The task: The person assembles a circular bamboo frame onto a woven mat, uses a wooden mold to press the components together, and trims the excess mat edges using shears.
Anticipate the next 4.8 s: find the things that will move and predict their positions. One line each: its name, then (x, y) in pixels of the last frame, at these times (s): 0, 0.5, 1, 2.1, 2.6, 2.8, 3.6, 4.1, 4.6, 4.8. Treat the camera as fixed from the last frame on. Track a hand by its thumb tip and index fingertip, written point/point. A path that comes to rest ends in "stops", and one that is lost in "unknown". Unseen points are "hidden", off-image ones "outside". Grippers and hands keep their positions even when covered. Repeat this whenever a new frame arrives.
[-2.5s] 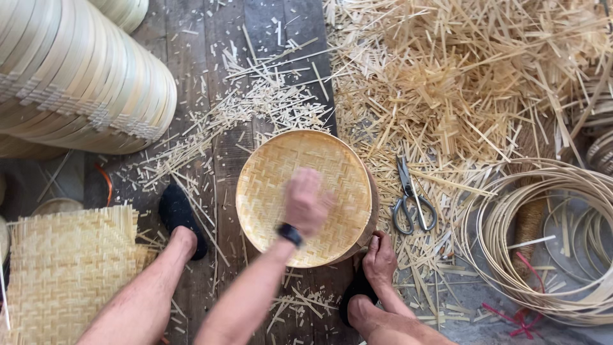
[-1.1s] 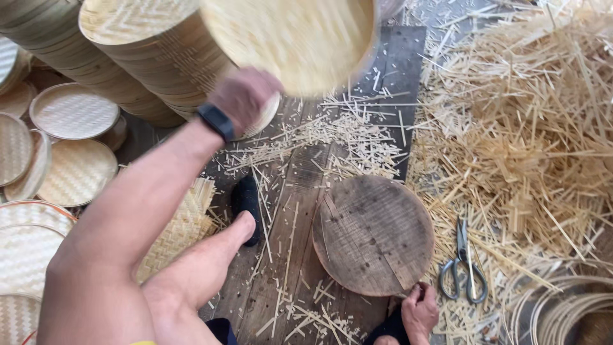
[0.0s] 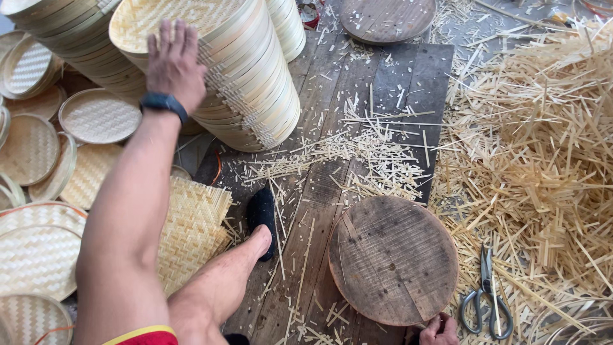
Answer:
round woven bamboo tray: (177, 13) (166, 35) hidden hidden hidden hidden hidden hidden hidden hidden
square woven bamboo mat: (184, 232) (148, 240) (107, 243) (364, 240) (361, 224) (373, 225) (381, 226) (379, 223) (356, 220) (355, 223)
left hand: (200, 63)/(191, 23) (194, 276)/(172, 258) (121, 265)/(125, 259) (303, 228)/(294, 222) (303, 221)/(297, 220) (327, 233)/(324, 238) (338, 243)/(334, 247) (341, 247)/(340, 246) (300, 222)/(294, 216) (299, 223)/(293, 217)
right hand: (436, 313)/(438, 311) (409, 295)/(397, 307) (391, 306)/(386, 313) (412, 271)/(415, 266) (353, 257)/(362, 233) (354, 261)/(360, 237) (356, 262)/(362, 237) (353, 260)/(357, 236) (351, 256)/(358, 231) (368, 255)/(377, 236)

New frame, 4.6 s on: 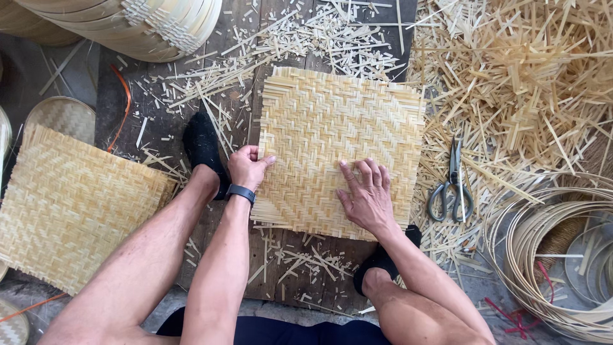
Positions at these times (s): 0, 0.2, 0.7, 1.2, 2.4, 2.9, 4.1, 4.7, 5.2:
square woven bamboo mat: (338, 153) (337, 156) (345, 163) (369, 171) stops
thin bamboo hoop: hidden hidden hidden outside outside (491, 289) (446, 211) (369, 161) (355, 157)
left hand: (272, 159)/(263, 153) (272, 160)/(263, 155) (280, 160)/(264, 145) (280, 142)/(250, 124) (470, 244)/(425, 283) (350, 186)/(388, 185) (306, 130)/(307, 159) (294, 147)/(289, 139) (285, 153)/(277, 146)
right hand: (338, 193)/(343, 163) (358, 189)/(366, 165) (524, 285)/(558, 285) (604, 328)/(598, 324) (455, 268)/(507, 287) outside outside (444, 179)/(454, 162) (425, 169)/(433, 161)

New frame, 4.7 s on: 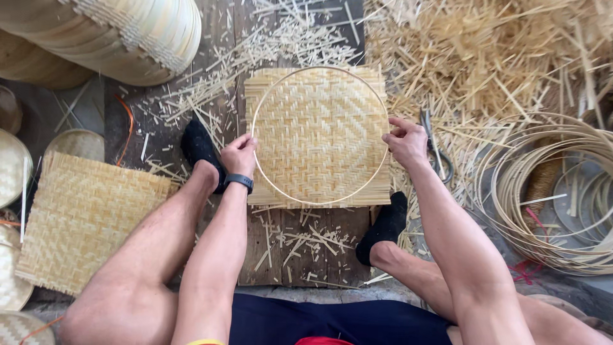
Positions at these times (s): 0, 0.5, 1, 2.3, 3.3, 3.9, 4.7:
square woven bamboo mat: (318, 137) (318, 137) (318, 137) (303, 118) (299, 103) (300, 109) (305, 129)
thin bamboo hoop: (321, 135) (310, 137) (312, 137) (309, 134) (305, 127) (305, 130) (307, 145)
left hand: (255, 137)/(249, 131) (249, 146)/(242, 142) (253, 149)/(247, 146) (259, 112)/(249, 97) (292, 74)/(302, 71) (306, 68)/(302, 82) (311, 76)/(296, 89)
right hand: (385, 137)/(391, 121) (370, 134)/(376, 127) (374, 138)/(379, 132) (296, 185)/(300, 147) (295, 120)/(298, 108) (326, 53)/(335, 56) (347, 86)/(350, 117)

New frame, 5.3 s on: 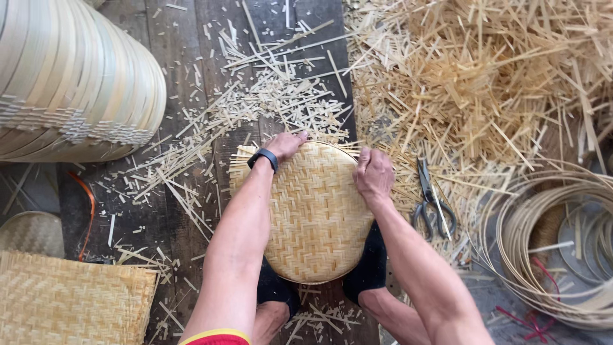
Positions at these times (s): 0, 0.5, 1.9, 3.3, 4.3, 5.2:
square woven bamboo mat: (311, 211) (301, 214) (316, 224) (317, 235) (315, 238) (316, 241)
thin bamboo hoop: (311, 212) (303, 213) (316, 226) (317, 235) (315, 238) (316, 241)
metal shears: (430, 201) (430, 201) (430, 201) (418, 212) (376, 214) (376, 205)
left hand: (305, 135)/(297, 145) (244, 161)/(244, 166) (242, 205)/(244, 211) (339, 196)/(286, 209) (355, 233)/(323, 207) (352, 253)/(334, 215)
right hand: (363, 146)/(369, 155) (250, 153)/(272, 156) (384, 233)/(389, 226) (425, 250)/(440, 238) (387, 239)/(406, 227) (387, 221)/(403, 215)

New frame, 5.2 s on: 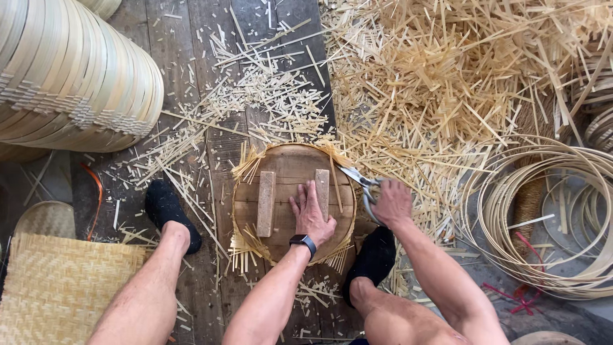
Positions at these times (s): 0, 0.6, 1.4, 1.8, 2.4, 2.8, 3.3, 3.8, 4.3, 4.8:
square woven bamboo mat: (294, 206) (296, 205) (293, 207) (291, 205) (292, 207) (289, 213) (287, 213) (285, 215) (286, 213) (289, 218)
thin bamboo hoop: (294, 206) (296, 205) (293, 207) (291, 205) (292, 207) (289, 213) (287, 213) (285, 215) (286, 213) (289, 218)
round wooden mold: (294, 205) (296, 205) (293, 207) (291, 205) (292, 207) (289, 213) (287, 213) (285, 215) (286, 213) (289, 218)
metal shears: (365, 186) (356, 177) (358, 177) (369, 182) (355, 177) (365, 190) (356, 184) (355, 186) (360, 186) (362, 192)
left hand: (330, 219)/(309, 180) (323, 230)/(315, 187) (306, 242)/(321, 205) (293, 249)/(317, 217) (287, 254)/(312, 230) (317, 214)/(280, 184) (325, 199)/(273, 185) (328, 215)/(281, 183) (325, 231)/(293, 183) (320, 248)/(306, 194)
right hand: (368, 192)/(384, 186) (367, 184)/(379, 176) (364, 185)/(382, 176) (376, 185)/(388, 184) (358, 183)/(376, 174) (369, 193)/(383, 184) (362, 193)/(380, 185) stops

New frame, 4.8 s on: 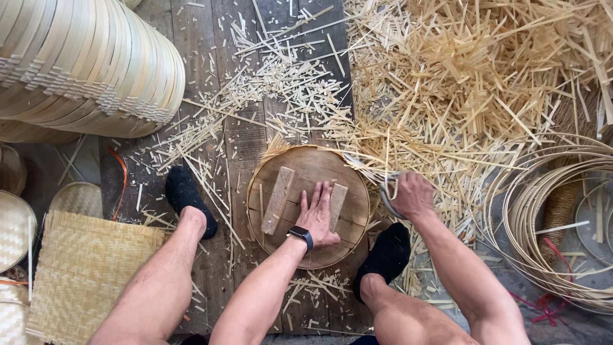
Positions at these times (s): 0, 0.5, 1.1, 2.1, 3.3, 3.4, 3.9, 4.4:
metal shears: (384, 185) (372, 181) (372, 180) (383, 187) (358, 175) (357, 173) (431, 169) (421, 173)
left hand: (338, 239)/(326, 184) (327, 237)/(333, 193) (319, 236)/(334, 201) (310, 262)/(339, 237) (347, 200)/(299, 186) (346, 202)/(299, 186) (323, 237)/(311, 198) (321, 182)/(321, 182)
right hand: (383, 186)/(401, 176) (374, 187)/(395, 175) (377, 194)/(399, 180) (385, 191)/(401, 179) (363, 185)/(382, 168) (364, 183)/(381, 173) (416, 177)/(424, 186) (366, 199)/(369, 200)

